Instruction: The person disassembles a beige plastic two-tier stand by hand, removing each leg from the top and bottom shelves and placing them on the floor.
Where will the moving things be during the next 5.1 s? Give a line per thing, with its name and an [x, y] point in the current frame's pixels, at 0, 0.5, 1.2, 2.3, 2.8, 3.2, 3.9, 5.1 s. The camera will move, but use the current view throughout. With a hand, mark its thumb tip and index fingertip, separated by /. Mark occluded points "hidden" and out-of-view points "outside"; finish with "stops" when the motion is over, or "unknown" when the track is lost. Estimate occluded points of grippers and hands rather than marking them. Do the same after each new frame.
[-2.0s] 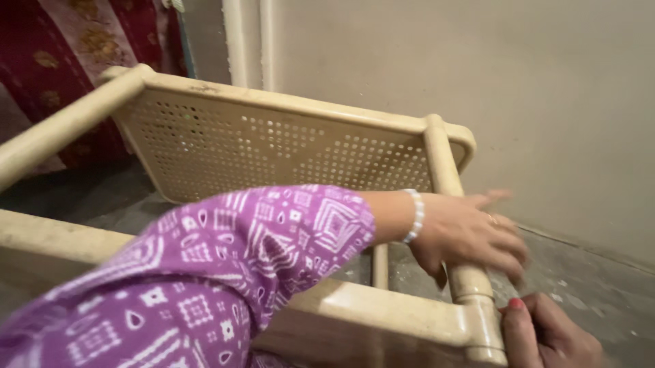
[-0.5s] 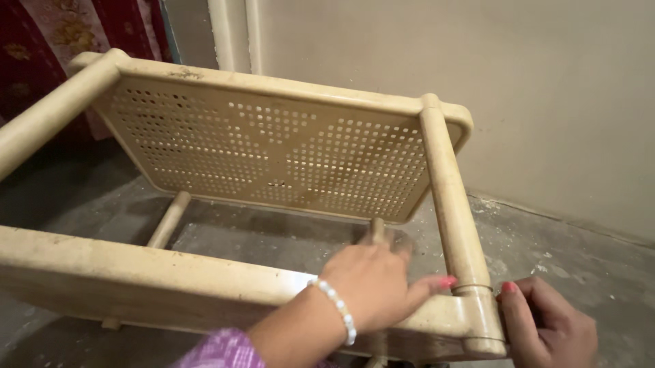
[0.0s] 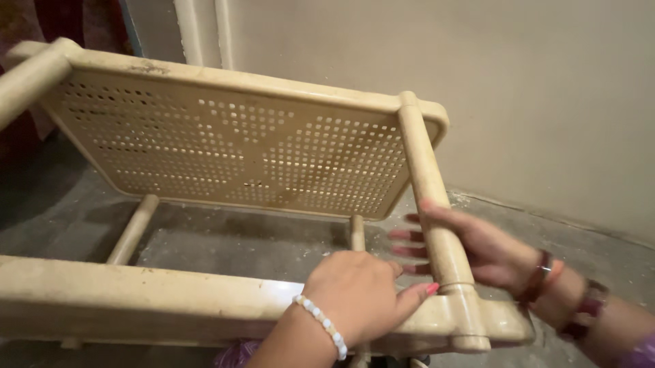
beige plastic two-tier stand: [246, 210] [242, 205] [242, 205] [227, 207] [236, 213] [241, 204] [238, 210] [234, 207]
left hand: [430, 292]/[381, 294] [436, 287]/[389, 295] [437, 295]/[387, 298] [441, 344]/[415, 284] [440, 331]/[414, 259] [445, 331]/[412, 265] [443, 332]/[406, 288] [449, 332]/[404, 292]
right hand: [436, 203]/[415, 212] [419, 211]/[419, 219] [425, 203]/[416, 215] [416, 195]/[412, 203] [430, 190]/[416, 207] [415, 198]/[414, 208] [426, 183]/[415, 202] [409, 204]/[413, 211]

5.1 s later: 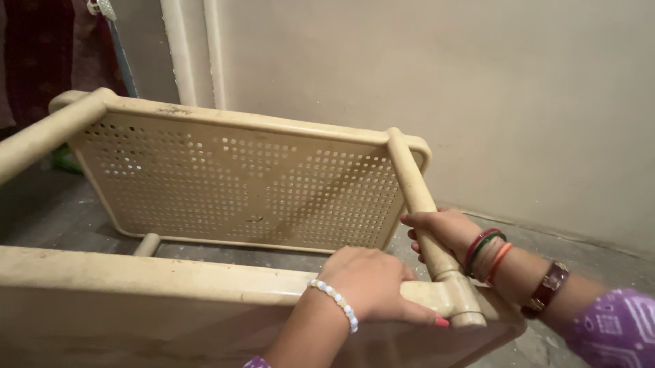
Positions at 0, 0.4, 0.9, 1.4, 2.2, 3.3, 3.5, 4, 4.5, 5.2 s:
beige plastic two-tier stand: [246, 230] [246, 236] [262, 230] [253, 230] [255, 234] [266, 232] [265, 232] [264, 234] [255, 232] [242, 225]
left hand: [443, 331]/[403, 300] [440, 327]/[408, 296] [405, 352]/[405, 348] [414, 351]/[407, 323] [412, 360]/[405, 337] [428, 351]/[412, 326] [432, 353]/[418, 325] [431, 352]/[416, 327] stops
right hand: [404, 220]/[408, 227] [418, 224]/[428, 218] [407, 224]/[417, 215] [406, 211]/[406, 209] [405, 234]/[406, 238] [412, 226]/[407, 231] [415, 224]/[406, 227] [413, 227]/[408, 231] [412, 231]/[410, 239] [409, 236]/[411, 241]

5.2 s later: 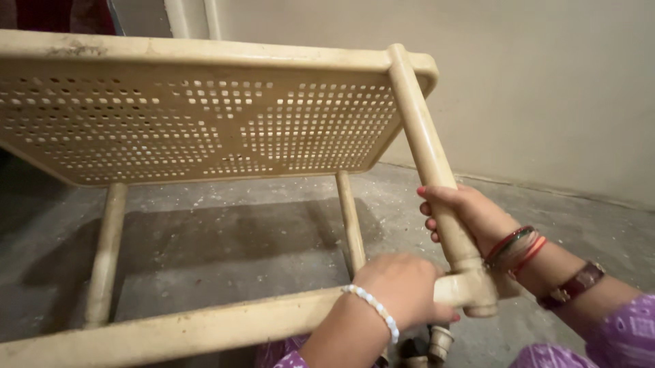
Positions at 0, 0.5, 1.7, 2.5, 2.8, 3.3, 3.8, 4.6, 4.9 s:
beige plastic two-tier stand: [225, 189] [242, 187] [267, 194] [258, 192] [261, 190] [266, 186] [256, 191] [247, 195] [246, 196]
left hand: [456, 322]/[430, 294] [468, 271]/[408, 217] [469, 171]/[434, 182] [467, 171]/[456, 186] [477, 187]/[444, 193] [462, 167]/[456, 174] [468, 181]/[443, 184] [459, 150]/[443, 178] [459, 163]/[448, 178]
right hand: [424, 192]/[425, 197] [476, 229]/[465, 235] [486, 264]/[481, 278] [484, 263]/[478, 273] [485, 265]/[482, 276] [486, 239]/[484, 259] [487, 241]/[485, 259] [484, 252]/[485, 271] [485, 251]/[481, 267]

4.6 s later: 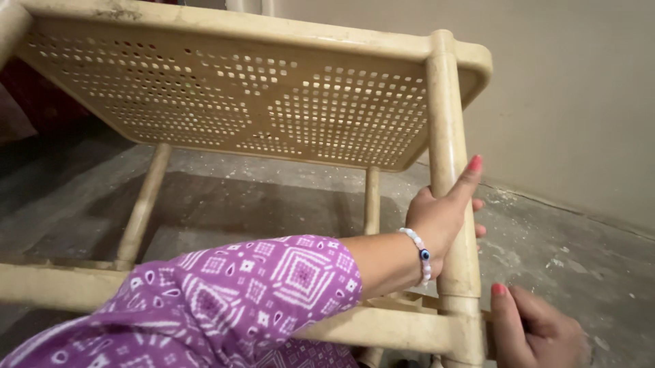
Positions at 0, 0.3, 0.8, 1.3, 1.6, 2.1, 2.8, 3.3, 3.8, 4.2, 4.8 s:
left hand: [488, 168]/[469, 197] [489, 183]/[476, 198] [465, 144]/[462, 163] [451, 140]/[472, 173] [429, 150]/[460, 181] [441, 306]/[440, 286] [461, 321]/[459, 321] [462, 324]/[461, 327] [460, 327]/[464, 335] [455, 332]/[463, 342] [469, 325]/[457, 327]
right hand: [503, 293]/[499, 315] [503, 293]/[496, 309] [483, 205]/[452, 221] [449, 190]/[437, 204] [439, 190]/[428, 204] [442, 181]/[440, 194] [448, 186]/[434, 196] [447, 181]/[436, 195] [437, 194]/[439, 205] [449, 192]/[434, 200] [438, 194]/[438, 197]

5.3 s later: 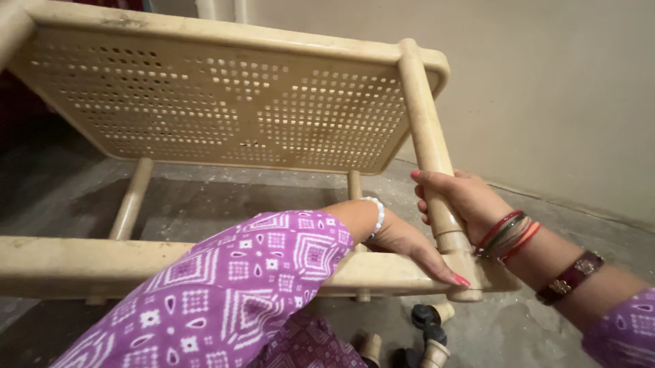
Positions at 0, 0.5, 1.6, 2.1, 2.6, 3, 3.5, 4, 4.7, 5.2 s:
beige plastic two-tier stand: [241, 172] [241, 175] [241, 174] [240, 173] [240, 174] [236, 174] [240, 170] [234, 163] [230, 179] [204, 195]
left hand: [455, 284]/[455, 284] [464, 277]/[452, 284] [461, 290]/[461, 285] [462, 296]/[458, 289] [463, 290]/[469, 284] [465, 290]/[467, 280] [464, 280]/[457, 278] [452, 274]/[436, 276] [455, 234]/[420, 226] [427, 263]/[406, 208]
right hand: [416, 175]/[420, 184] [432, 167]/[418, 175] [421, 176]/[422, 186] [439, 179]/[417, 192] [420, 177]/[420, 189] [422, 172]/[420, 185] [419, 163]/[419, 176] [430, 148]/[416, 162] [425, 176]/[428, 153] [446, 156]/[452, 143]

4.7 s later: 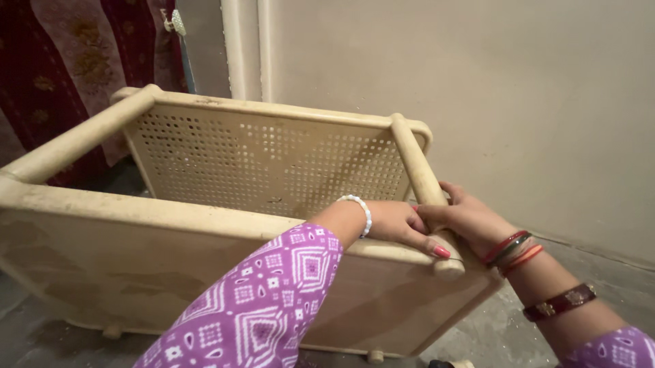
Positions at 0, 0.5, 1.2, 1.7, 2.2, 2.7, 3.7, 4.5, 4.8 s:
beige plastic two-tier stand: [266, 210] [247, 221] [247, 225] [251, 225] [249, 224] [258, 217] [254, 217] [267, 199] [266, 199]
left hand: [442, 256]/[419, 253] [419, 279]/[404, 235] [312, 259]/[289, 219] [318, 259]/[294, 219] [315, 262]/[287, 232] [313, 295]/[282, 259] [376, 169]/[376, 135] [358, 153]/[379, 112] [359, 156]/[379, 114]
right hand: [420, 210]/[426, 192] [436, 194]/[442, 184] [452, 214]/[464, 197] [480, 257]/[472, 246] [485, 254]/[468, 248] [414, 186]/[428, 174] [403, 145]/[401, 157] [415, 131]/[404, 143] [411, 136]/[406, 152]

